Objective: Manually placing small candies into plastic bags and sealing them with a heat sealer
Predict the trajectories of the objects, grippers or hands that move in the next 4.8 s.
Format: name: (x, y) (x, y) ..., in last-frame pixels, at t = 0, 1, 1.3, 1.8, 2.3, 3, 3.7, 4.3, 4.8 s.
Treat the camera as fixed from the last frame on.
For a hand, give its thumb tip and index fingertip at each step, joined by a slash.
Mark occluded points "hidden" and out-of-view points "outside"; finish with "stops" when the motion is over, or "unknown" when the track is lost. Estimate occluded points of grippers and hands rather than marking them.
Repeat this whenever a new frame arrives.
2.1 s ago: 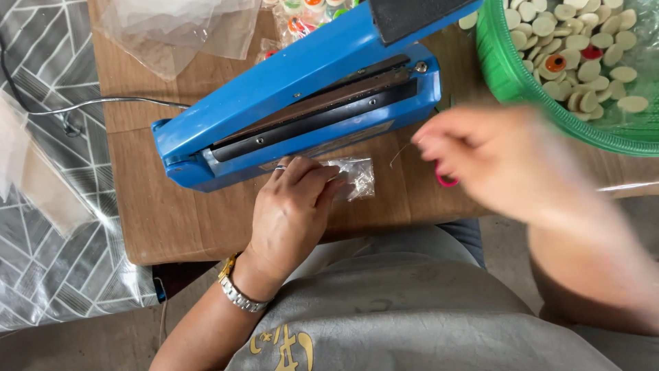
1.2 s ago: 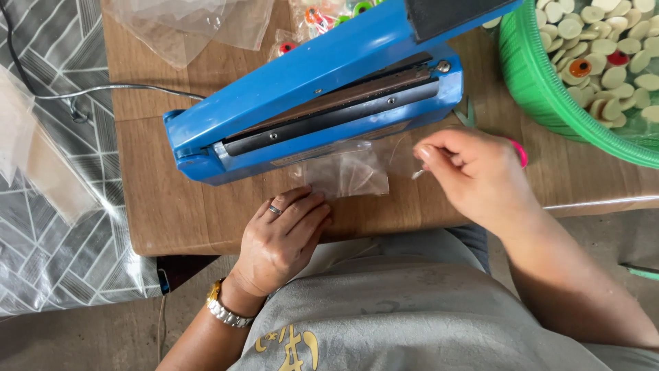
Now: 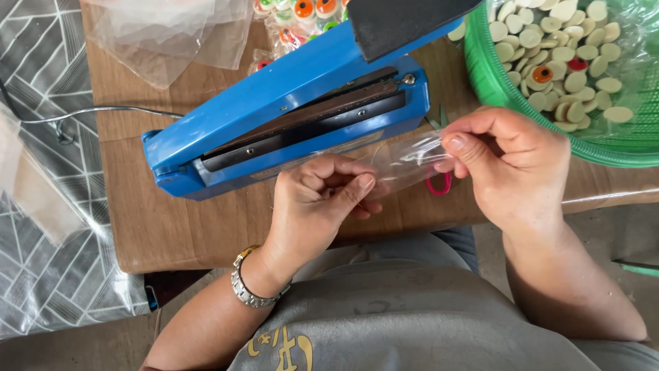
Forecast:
small clear plastic bag: (404, 163) (422, 171) (414, 176) (473, 166) (483, 166) (454, 165) (450, 173) (445, 174) (456, 166)
orange eyeball candy: (542, 75) (542, 75) (542, 75) (542, 75) (542, 75) (546, 74) (487, 128) (471, 141) (459, 147)
left hand: (370, 181)/(373, 174) (377, 193)/(385, 180) (378, 195)/(372, 196) (461, 179)/(462, 173) (471, 159)/(477, 163) (454, 154)/(446, 179) (452, 159)/(449, 177) (452, 160)/(451, 174) (456, 168)/(461, 165)
right hand: (442, 134)/(452, 137) (465, 146)/(471, 159) (468, 154)/(464, 159) (481, 160)/(481, 152) (630, 75)/(630, 64) (553, 86)/(557, 53) (501, 140)/(496, 118) (491, 131)/(481, 123) (472, 140)/(469, 134)

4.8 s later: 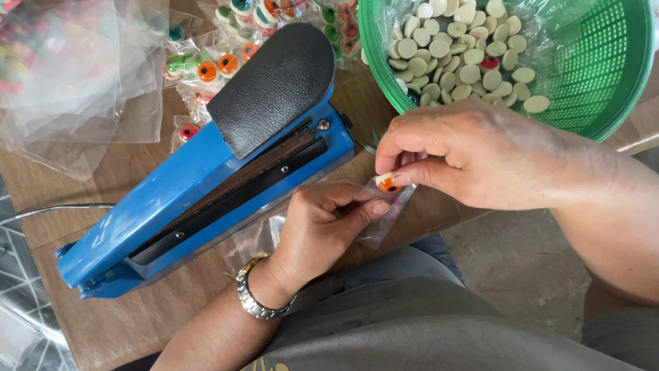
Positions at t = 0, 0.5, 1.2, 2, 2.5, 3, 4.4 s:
small clear plastic bag: (381, 211) (363, 235) (373, 200) (375, 226) (386, 196) (369, 217) (376, 222)
orange eyeball candy: (387, 182) (362, 191) (368, 211) (373, 231) (389, 202) hidden hidden
left hand: (387, 207)/(392, 201) (378, 205)/(387, 191) (385, 215)/(385, 178) (379, 210)/(373, 211) (395, 219)/(399, 198) (368, 206)/(376, 207) (379, 219)/(381, 226)
right hand: (393, 180)/(388, 176) (379, 213)/(369, 184) (385, 192)/(382, 185) (377, 234)/(382, 218) (399, 196)/(394, 184) (373, 190)/(363, 197) (363, 204)/(371, 203)

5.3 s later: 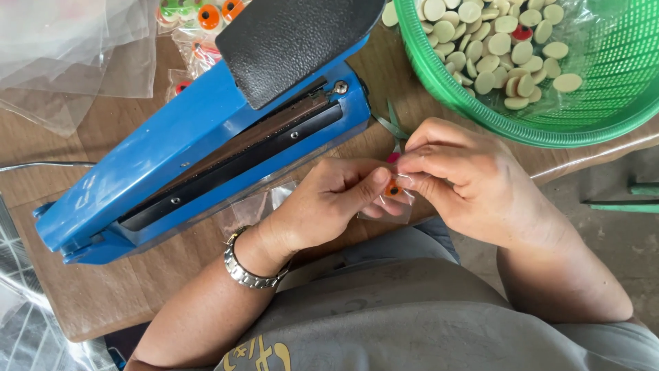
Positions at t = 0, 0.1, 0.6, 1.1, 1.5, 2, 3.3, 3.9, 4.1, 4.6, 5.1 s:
small clear plastic bag: (389, 199) (384, 210) (391, 198) (391, 178) (391, 175) (393, 176) (398, 183) (389, 181) (396, 179) (404, 170) (404, 164)
orange eyeball candy: (392, 189) (387, 197) (379, 206) (379, 203) (378, 201) (377, 199) hidden (365, 193) (378, 200) (385, 195) (385, 189)
left hand: (386, 177)/(411, 184) (387, 175)/(403, 192) (391, 173)/(391, 199) (389, 200)/(398, 206) (393, 185)/(398, 200) (391, 185)/(378, 200) (394, 203)/(395, 207) (394, 200)/(395, 200) (398, 218)/(405, 190) (401, 210)/(412, 166) (401, 206)/(409, 163)
right hand: (395, 178)/(402, 179) (392, 186)/(397, 186) (402, 190)/(406, 197) (392, 183)/(396, 186) (388, 173)/(399, 179) (387, 170)/(401, 176) (406, 175)/(423, 182) (399, 173)/(414, 177) (415, 169)/(430, 184) (565, 88)/(523, 77) (531, 102)/(509, 89)

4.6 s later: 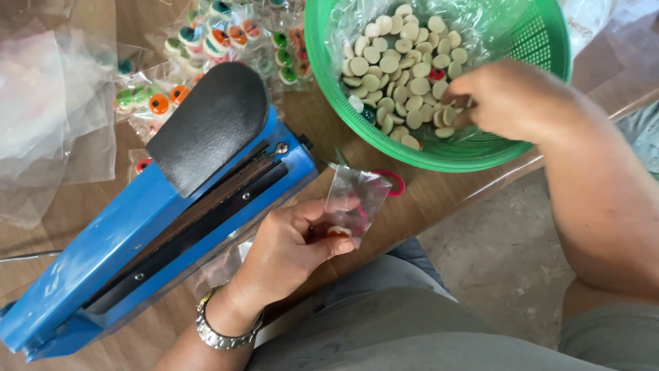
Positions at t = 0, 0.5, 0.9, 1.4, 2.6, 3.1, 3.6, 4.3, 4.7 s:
small clear plastic bag: (352, 208) (352, 202) (349, 198) (355, 200) (343, 215) (345, 221) (343, 214) (352, 211) (348, 210)
orange eyeball candy: (339, 234) (339, 228) (337, 225) (337, 221) hidden hidden hidden hidden (339, 238)
orange eyeball candy: hidden hidden (456, 102) (378, 156) (364, 172) (351, 195) (352, 195) (351, 214) (346, 219)
left hand: (355, 246)/(359, 204) (355, 241)/(357, 200) (355, 235)/(355, 196) (353, 232)/(355, 191) (333, 214)/(352, 207) (335, 216)/(354, 204) (339, 218)/(348, 188) (359, 237)/(363, 210) (340, 216)/(359, 199)
right hand: (475, 117)/(442, 111) (454, 130)/(435, 121) (460, 110)/(446, 96) (387, 150)/(366, 147) (372, 174)/(360, 162) (357, 194)/(347, 194) (357, 204)/(348, 184) (408, 139)/(414, 140) (454, 122)/(444, 113)

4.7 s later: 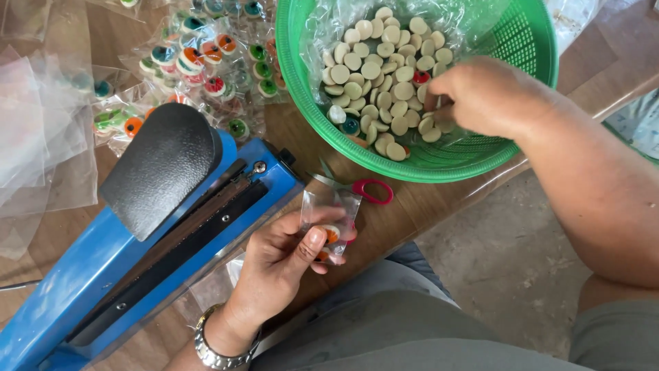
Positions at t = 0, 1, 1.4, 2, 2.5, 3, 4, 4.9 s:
small clear plastic bag: (329, 225) (327, 216) (321, 218) (323, 227) (321, 224) (324, 223) (332, 214) (316, 221)
orange eyeball candy: hidden hidden hidden hidden (427, 97) (409, 69) (341, 186) (317, 227)
red eyeball candy: hidden (385, 108) (404, 54) (413, 64) stops
left hand: (321, 232)/(342, 212) (336, 242)/(338, 204) (334, 248)/(335, 204) (337, 246)/(340, 207) (337, 243)/(339, 202) (337, 244)/(341, 205) (335, 243)/(337, 195) (321, 248)/(326, 206)
right hand: (440, 125)/(430, 114) (402, 111)/(389, 115) (408, 58)/(415, 57) (459, 111)/(425, 97) (435, 102)/(424, 102) (434, 77)/(423, 69) (352, 196)/(336, 186) (359, 237)/(342, 175)

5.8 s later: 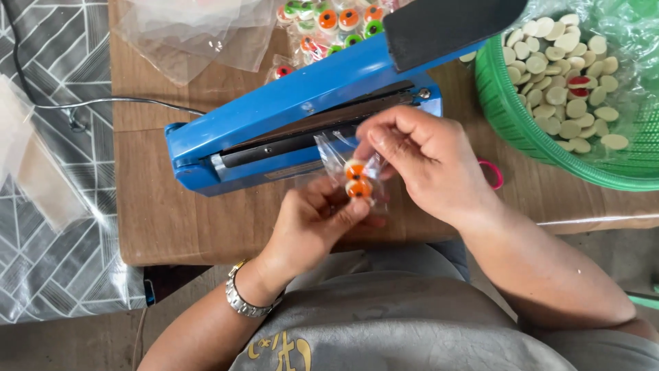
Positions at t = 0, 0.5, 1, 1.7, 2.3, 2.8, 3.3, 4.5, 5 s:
small clear plastic bag: (351, 171) (339, 159) (343, 159) (342, 162) (342, 161) (342, 161) (340, 161) (334, 159) (340, 158)
orange eyeball candy: (359, 205) (344, 186) (348, 182) (346, 182) stops
orange eyeball candy: (358, 188) (339, 165) stops
orange eyeball candy: (355, 170) (336, 143) (340, 143) (340, 143) (340, 144) (340, 144) (339, 143) (333, 147) (339, 143)
blue heat sealer: (307, 118) (306, 126) (306, 132) (304, 136) (305, 136) (306, 136) (305, 136) (300, 117) (303, 119)
left hand: (366, 206)/(375, 186) (348, 169)/(351, 179) (350, 168)/(359, 169) (355, 186)/(361, 181) (352, 181)/(360, 180) (351, 180)/(361, 180) (351, 179)/(361, 179) (354, 185)/(347, 193) (351, 180)/(361, 177)

